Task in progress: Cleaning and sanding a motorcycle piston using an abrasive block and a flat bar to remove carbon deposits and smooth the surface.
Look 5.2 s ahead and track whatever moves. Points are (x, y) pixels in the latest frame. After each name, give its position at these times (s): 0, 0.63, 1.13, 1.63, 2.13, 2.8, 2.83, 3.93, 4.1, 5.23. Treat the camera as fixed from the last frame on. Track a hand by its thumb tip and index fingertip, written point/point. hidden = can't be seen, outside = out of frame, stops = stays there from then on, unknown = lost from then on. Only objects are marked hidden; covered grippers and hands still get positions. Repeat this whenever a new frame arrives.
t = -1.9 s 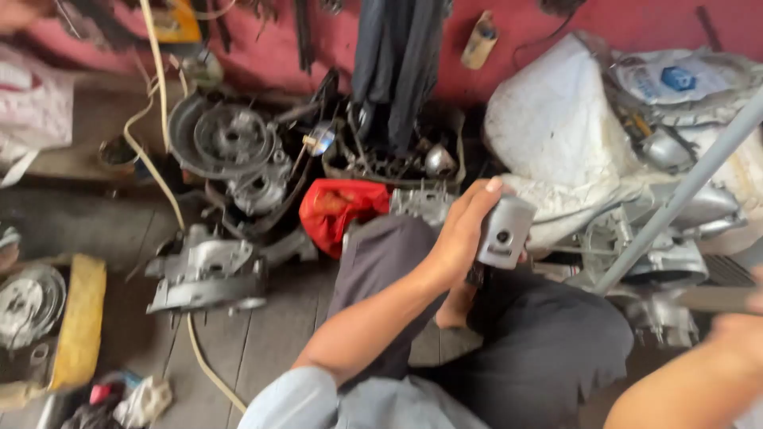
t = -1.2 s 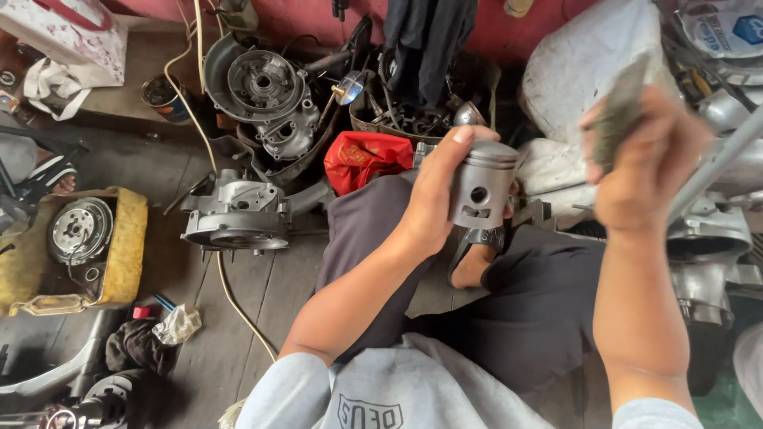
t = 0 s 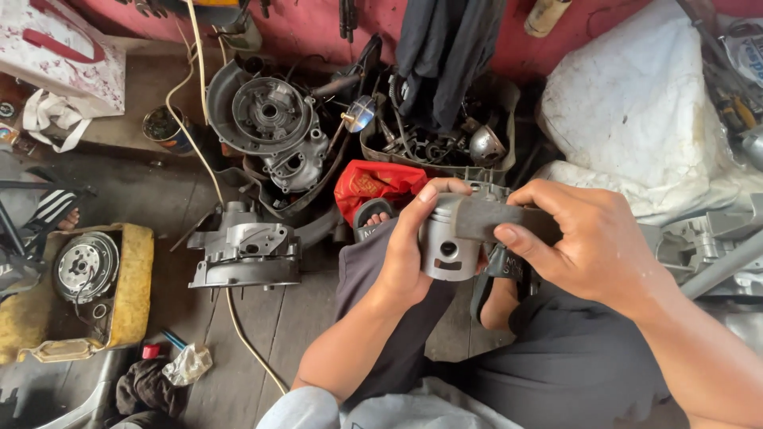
silver motorcycle piston: (451, 240) (483, 227) (476, 213) (483, 216) (470, 210) (447, 216) (447, 216) (468, 208) (476, 209) (463, 215)
flat gray abrasive bar (file): (525, 224) (551, 230) (563, 205) (559, 225) (551, 208) (530, 195) (529, 195) (540, 213) (563, 190) (537, 203)
left hand: (434, 189)/(468, 196) (469, 177)/(498, 192) (467, 163)/(499, 180) (474, 166)/(505, 184) (459, 160)/(490, 175) (434, 171)/(462, 180) (432, 171)/(460, 180) (459, 163)/(488, 176) (468, 160)/(496, 175) (452, 165)/(485, 180)
right hand: (503, 235)/(513, 212) (515, 251)/(532, 207) (537, 219)/(546, 200) (543, 231)/(544, 214) (530, 211)/(526, 198) (478, 214)/(486, 185) (477, 214)/(485, 186) (505, 223)/(522, 182) (532, 198)/(562, 161) (495, 220)/(509, 185)

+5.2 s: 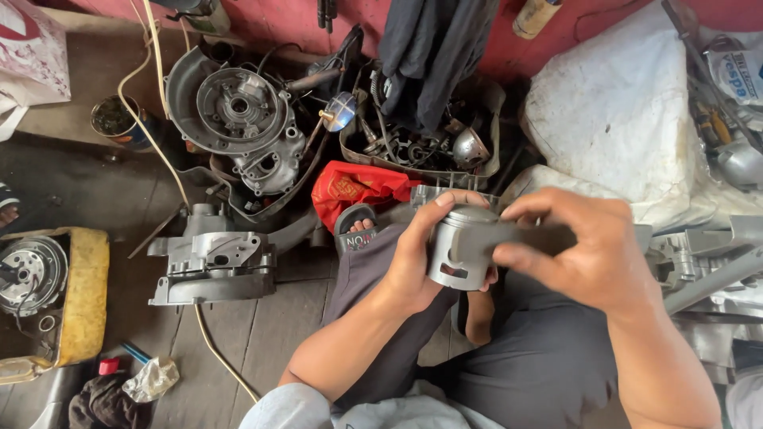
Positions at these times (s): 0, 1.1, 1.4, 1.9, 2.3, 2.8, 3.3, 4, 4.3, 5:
silver motorcycle piston: (461, 249) (474, 243) (486, 249) (473, 236) (479, 238) stops
flat gray abrasive bar (file): (542, 241) (560, 247) (567, 242) (551, 224) (559, 231) (566, 233) stops
left hand: (450, 195)/(485, 210) (466, 190)/(498, 205) (476, 201)/(506, 212) (463, 185)/(495, 199) (471, 187)/(502, 205) stops
right hand: (497, 257)/(511, 217) (518, 255)/(522, 216) (549, 253)/(620, 143) (505, 234)/(509, 184) (522, 236)/(521, 193) (526, 234)/(525, 194) (525, 235)/(523, 195) stops

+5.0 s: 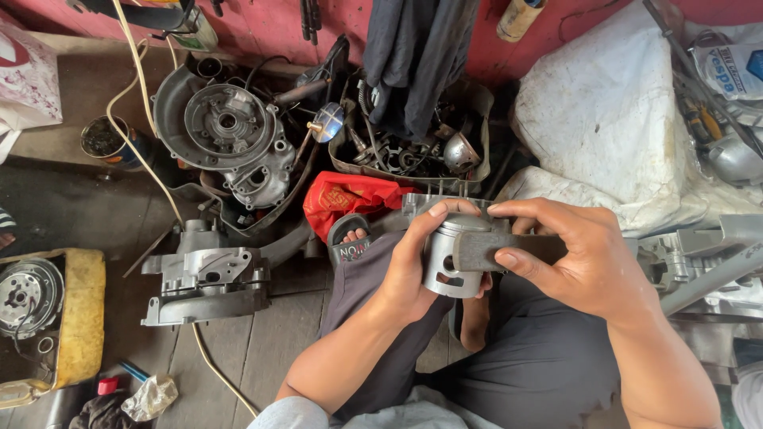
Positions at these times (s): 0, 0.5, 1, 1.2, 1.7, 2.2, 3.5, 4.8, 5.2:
silver motorcycle piston: (455, 255) (453, 255) (460, 252) (466, 253) (458, 250) (473, 248) (461, 253) stops
flat gray abrasive bar (file): (542, 249) (542, 250) (715, 364) (672, 427) (715, 408) (706, 394) (633, 270) (546, 245) (545, 247)
left hand: (446, 205)/(477, 218) (444, 203)/(478, 217) (448, 202)/(482, 216) (453, 205)/(486, 217) (438, 202)/(476, 208) (459, 200)/(493, 214) (446, 203)/(481, 216) stops
right hand: (500, 253)/(496, 213) (500, 253)/(497, 211) (733, 344)/(581, 319) outside outside/(678, 419) outside/(697, 419) (657, 277)/(590, 249) (495, 255)/(507, 233) (496, 256)/(507, 234)

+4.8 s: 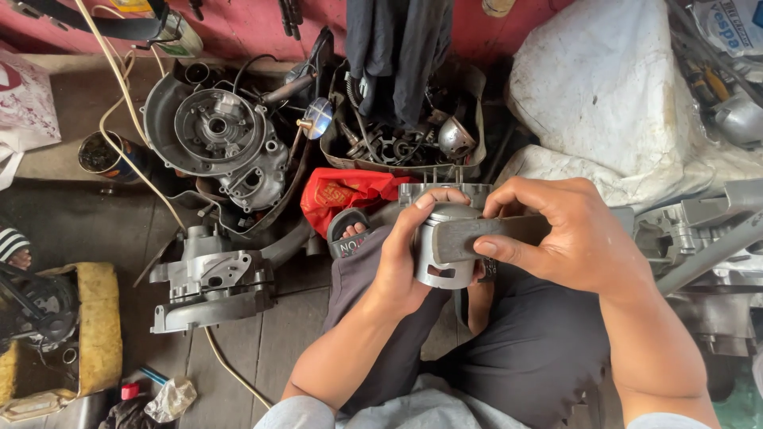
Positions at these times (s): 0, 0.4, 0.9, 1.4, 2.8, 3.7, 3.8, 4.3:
silver motorcycle piston: (446, 248) (446, 248) (446, 246) (472, 260) (450, 247) (476, 267) (489, 258) (462, 226)
flat gray abrasive bar (file): (529, 231) (529, 233) (537, 226) (601, 229) (520, 228) (563, 245) (560, 280) (564, 207)
left hand: (431, 197)/(464, 206) (431, 198)/(464, 207) (431, 195)/(465, 204) (461, 209)/(498, 222) (454, 171)/(478, 207) (473, 209)/(504, 226) (484, 205)/(514, 221) (454, 171)/(485, 185)
right hand: (478, 245)/(491, 221) (479, 246)/(491, 222) (508, 228)/(513, 213) (614, 237)/(587, 209) (505, 250)/(465, 176) (516, 282)/(546, 176) (507, 306)/(534, 206) (524, 239)/(552, 156)

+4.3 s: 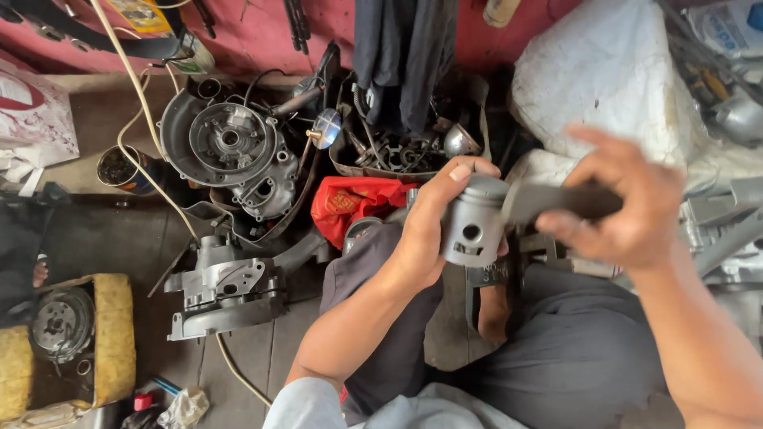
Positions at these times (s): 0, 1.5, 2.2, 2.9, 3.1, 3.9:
silver motorcycle piston: (475, 222) (493, 227) (496, 229) (496, 232) (504, 236) (501, 240)
flat gray abrasive bar (file): (572, 201) (575, 225) (568, 241) (586, 210) (585, 231) (592, 215)
left hand: (466, 169)/(495, 183) (484, 176)/(511, 190) (488, 182)/(515, 192) (499, 192)/(514, 194) (516, 208)/(515, 204) (528, 230)/(516, 220)
right hand: (534, 233)/(558, 153) (526, 262)/(562, 174) (525, 263)/(545, 186) (544, 247)/(571, 157) (527, 282)/(548, 181) (524, 300)/(555, 199)

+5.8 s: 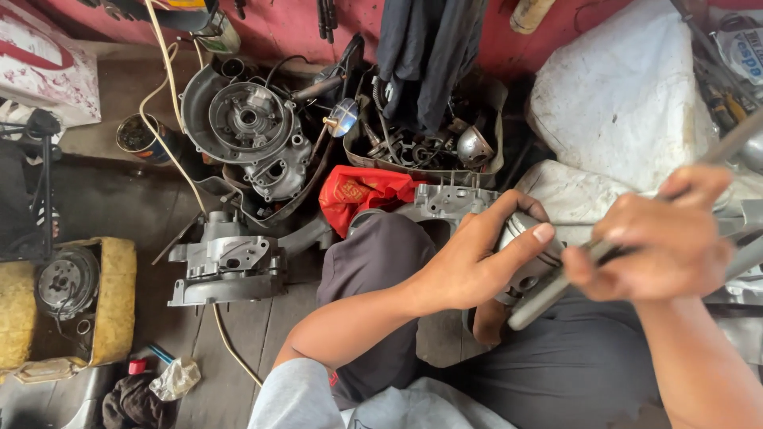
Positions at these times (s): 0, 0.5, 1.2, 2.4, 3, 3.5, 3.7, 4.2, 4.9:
silver motorcycle piston: (526, 256) (527, 257) (519, 248) (523, 184) (520, 194) (512, 237) (507, 251) (492, 261) (482, 219)
flat gray abrasive bar (file): (632, 229) (631, 227) (612, 234) (613, 201) (606, 184) (636, 194) (608, 221) (625, 215) (560, 189)
left hand: (547, 229)/(540, 230) (545, 232)/(538, 227) (532, 236)/(528, 222) (539, 171)/(541, 162) (539, 184)/(532, 171) (527, 219)/(524, 214) (518, 230)/(517, 225) (504, 237)/(504, 234) (473, 175)/(489, 181)
right hand: (582, 242)/(613, 218) (579, 247)/(613, 238) (551, 275)/(587, 257) (586, 221)/(632, 202) (546, 220)/(586, 217) (567, 214)/(595, 220) (540, 239)/(582, 245) (554, 228)/(587, 238) (602, 125)/(561, 178)

